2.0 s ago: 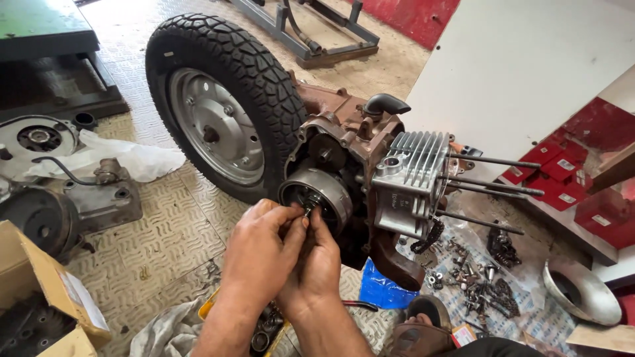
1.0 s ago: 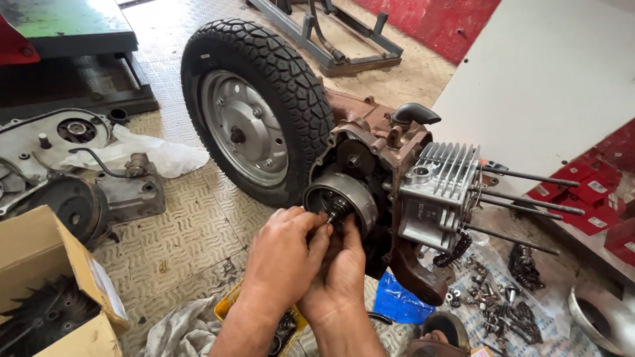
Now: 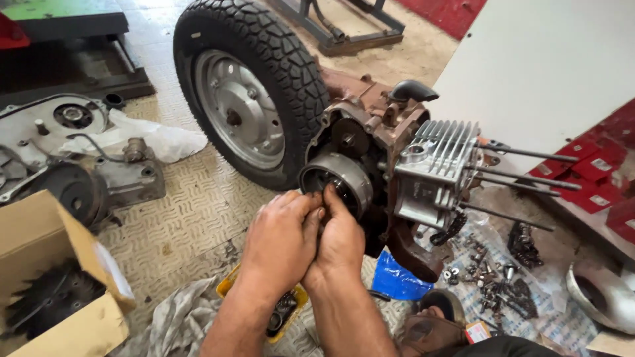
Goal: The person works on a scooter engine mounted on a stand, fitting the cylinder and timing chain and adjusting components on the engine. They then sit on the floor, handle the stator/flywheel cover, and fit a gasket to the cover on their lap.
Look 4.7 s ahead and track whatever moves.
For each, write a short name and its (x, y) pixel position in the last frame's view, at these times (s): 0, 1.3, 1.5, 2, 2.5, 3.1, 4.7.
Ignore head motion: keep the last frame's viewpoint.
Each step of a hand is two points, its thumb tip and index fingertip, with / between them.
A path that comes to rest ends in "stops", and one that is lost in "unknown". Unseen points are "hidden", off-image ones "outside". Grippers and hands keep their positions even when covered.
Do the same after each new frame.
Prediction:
red-handled pliers: (378, 295) (378, 295) (378, 295) (378, 295) (378, 295) (378, 295) (340, 297)
left hand: (316, 212)/(318, 202) (318, 206)/(313, 204) (318, 206)/(314, 201) (313, 208)/(310, 204) (317, 205)/(310, 211) (319, 201)/(313, 211) (318, 200)/(319, 218)
right hand: (331, 188)/(319, 192) (331, 186)/(315, 196) (330, 187)/(317, 197) (330, 187)/(313, 194) (333, 189)/(317, 196) (332, 191)/(313, 194) (360, 312)/(357, 289)

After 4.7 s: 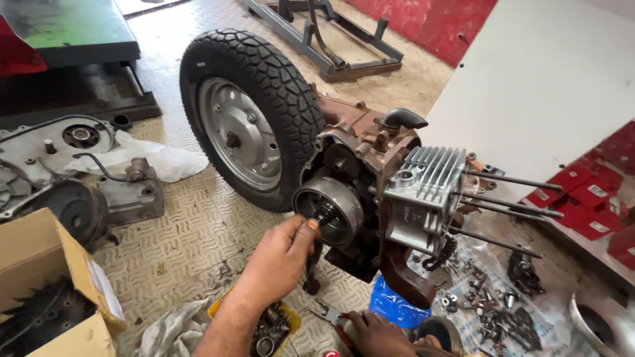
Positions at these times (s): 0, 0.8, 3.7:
scooter engine with rear wheel: (347, 169) (347, 169) (338, 155)
left hand: (311, 222)/(312, 239) (297, 199)/(293, 199) (349, 172)/(319, 138)

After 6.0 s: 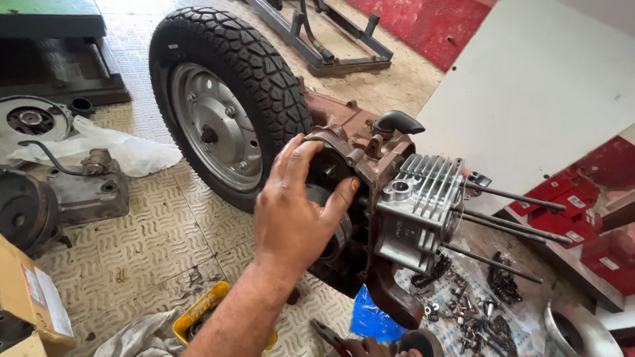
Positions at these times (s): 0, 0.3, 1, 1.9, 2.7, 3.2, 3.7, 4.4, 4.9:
scooter engine with rear wheel: (337, 167) (338, 166) (329, 160) (346, 161) (366, 181) (341, 186) (324, 181) (304, 194) (356, 202)
red-handled pliers: hidden (326, 333) (342, 345) stops
left hand: (352, 179)/(316, 142) (352, 180)/(318, 144) (361, 182)/(303, 128) (357, 180)/(299, 138) (395, 134)/(357, 126) (360, 139)/(337, 142) (335, 142)/(318, 136) (310, 156)/(309, 116) (341, 291)/(336, 226)

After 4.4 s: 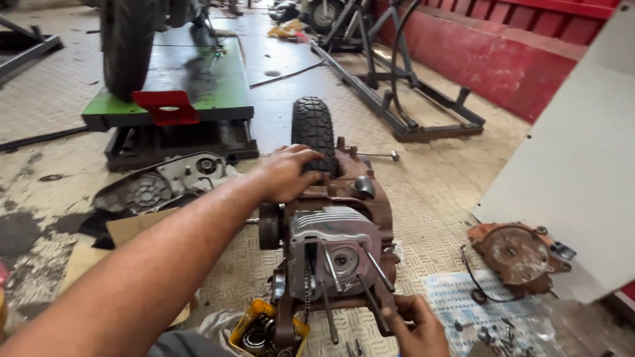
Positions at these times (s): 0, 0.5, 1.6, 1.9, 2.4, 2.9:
scooter engine with rear wheel: (325, 210) (322, 199) (330, 198) (328, 200) (316, 206) (306, 205)
timing chain: (308, 290) (308, 290) (308, 290) (308, 290) (308, 290) (301, 305)
left hand: (318, 178)/(323, 155) (301, 246)/(301, 207) (301, 298)/(317, 226) (303, 294)/(315, 226) (289, 305)/(304, 231) (284, 302)/(299, 230)
right hand: (386, 310)/(395, 305) (347, 297)/(361, 226) (351, 277)/(371, 224) (349, 278)/(371, 223) (297, 327)/(316, 301) (295, 340)/(303, 327)

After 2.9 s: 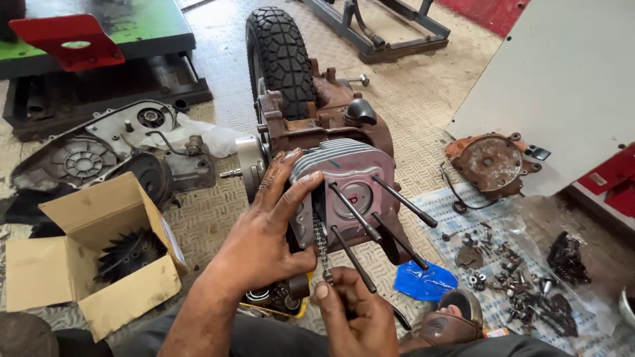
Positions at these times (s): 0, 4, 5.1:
scooter engine with rear wheel: (319, 144) (321, 131) (308, 130)
timing chain: (323, 253) (334, 255) (342, 240)
left hand: (310, 255)/(319, 174) (319, 243)/(324, 159) (319, 245)/(321, 164)
right hand: (325, 288)/(329, 273) (357, 303)/(354, 280) (350, 282)/(347, 271)

